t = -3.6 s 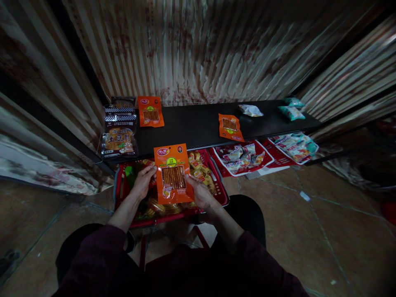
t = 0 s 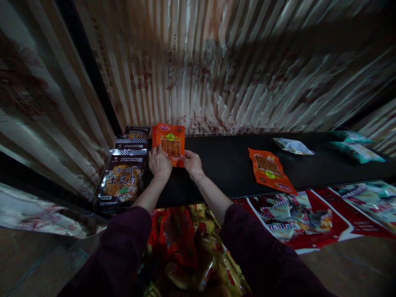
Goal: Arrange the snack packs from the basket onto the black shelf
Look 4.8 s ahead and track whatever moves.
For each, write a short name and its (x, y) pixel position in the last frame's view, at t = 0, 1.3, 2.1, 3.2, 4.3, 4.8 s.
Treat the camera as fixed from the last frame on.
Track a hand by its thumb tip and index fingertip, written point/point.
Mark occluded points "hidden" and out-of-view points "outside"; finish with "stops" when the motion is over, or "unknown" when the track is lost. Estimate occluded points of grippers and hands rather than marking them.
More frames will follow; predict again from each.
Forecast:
left hand: (162, 155)/(159, 146) (159, 155)/(156, 150) (160, 154)/(155, 150) (162, 154)/(156, 149) (170, 160)/(166, 153) (170, 208)/(171, 193)
right hand: (181, 157)/(179, 153) (176, 156)/(176, 152) (177, 155)/(177, 153) (177, 156)/(176, 151) (177, 159)/(173, 156) (177, 203)/(170, 196)

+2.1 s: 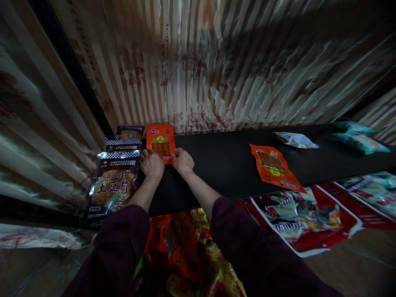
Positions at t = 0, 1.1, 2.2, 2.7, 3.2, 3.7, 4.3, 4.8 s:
left hand: (155, 155)/(151, 151) (157, 155)/(151, 149) (166, 161)/(162, 153) (168, 218)/(168, 200) (177, 279)/(177, 246) (184, 284)/(188, 267) (178, 278)/(183, 258) unknown
right hand: (174, 155)/(174, 152) (175, 156)/(173, 150) (175, 160)/(170, 156) (176, 211)/(167, 203) (184, 270)/(171, 257) (178, 281)/(169, 261) (177, 281)/(174, 255) (184, 277)/(179, 254)

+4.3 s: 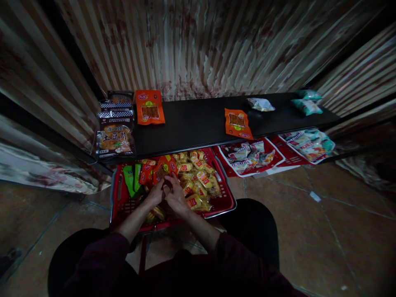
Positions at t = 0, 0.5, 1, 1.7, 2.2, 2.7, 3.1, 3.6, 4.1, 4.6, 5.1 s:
orange snack pack: (164, 171) (164, 171) (164, 171) (165, 170) (167, 173) (173, 175) (175, 177) (169, 181) (167, 182) (166, 175) (162, 168)
right hand: (166, 187)/(164, 177) (171, 184)/(168, 175) (168, 188)/(163, 176) (166, 177)/(167, 172) unknown

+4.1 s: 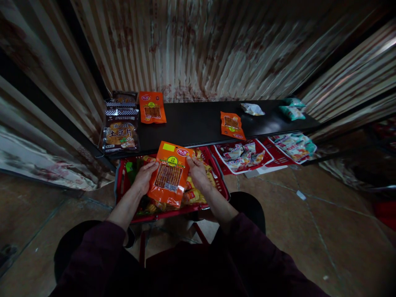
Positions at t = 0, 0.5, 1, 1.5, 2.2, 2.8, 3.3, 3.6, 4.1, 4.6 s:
orange snack pack: (170, 173) (170, 167) (167, 160) (169, 159) (172, 163) (183, 165) (181, 159) (181, 158) (175, 155) (174, 154)
left hand: (161, 163)/(160, 163) (160, 159)/(159, 159) (155, 154)/(153, 154) (160, 158)/(160, 154) (169, 164)/(170, 158) (174, 168)/(177, 164) (166, 163)/(165, 162) (172, 170)/(171, 165) (168, 166)/(165, 161) (167, 166)/(165, 160)
right hand: (187, 156)/(184, 161) (183, 164)/(180, 163) (180, 171)/(178, 171) (183, 167)/(179, 166) (182, 173)/(180, 161) (185, 172)/(181, 170) (188, 166)/(186, 166) (187, 162)/(185, 163) (185, 175)/(182, 158) (185, 171)/(182, 159)

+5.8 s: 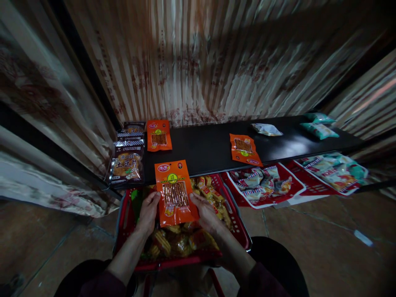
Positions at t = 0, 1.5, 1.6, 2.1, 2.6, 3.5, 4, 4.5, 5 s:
orange snack pack: (175, 193) (163, 137) (162, 137) (160, 137) stops
left hand: (162, 193)/(163, 194) (158, 146)/(157, 141) (158, 145)/(157, 140) (159, 147)/(155, 143) stops
right hand: (190, 194)/(187, 195) (172, 138)/(170, 140) (171, 137)/(169, 140) (168, 139)/(166, 142) (168, 142)/(168, 142) (168, 144)/(167, 138) stops

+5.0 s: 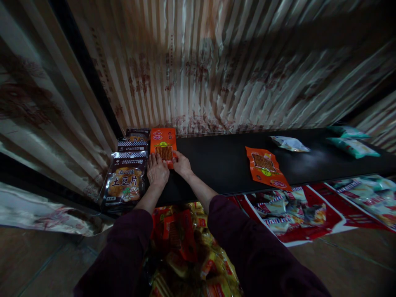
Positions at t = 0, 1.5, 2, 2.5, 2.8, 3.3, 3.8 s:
orange snack pack: (178, 233) (178, 233) (178, 232) (177, 229) (174, 228) (171, 231) (169, 227)

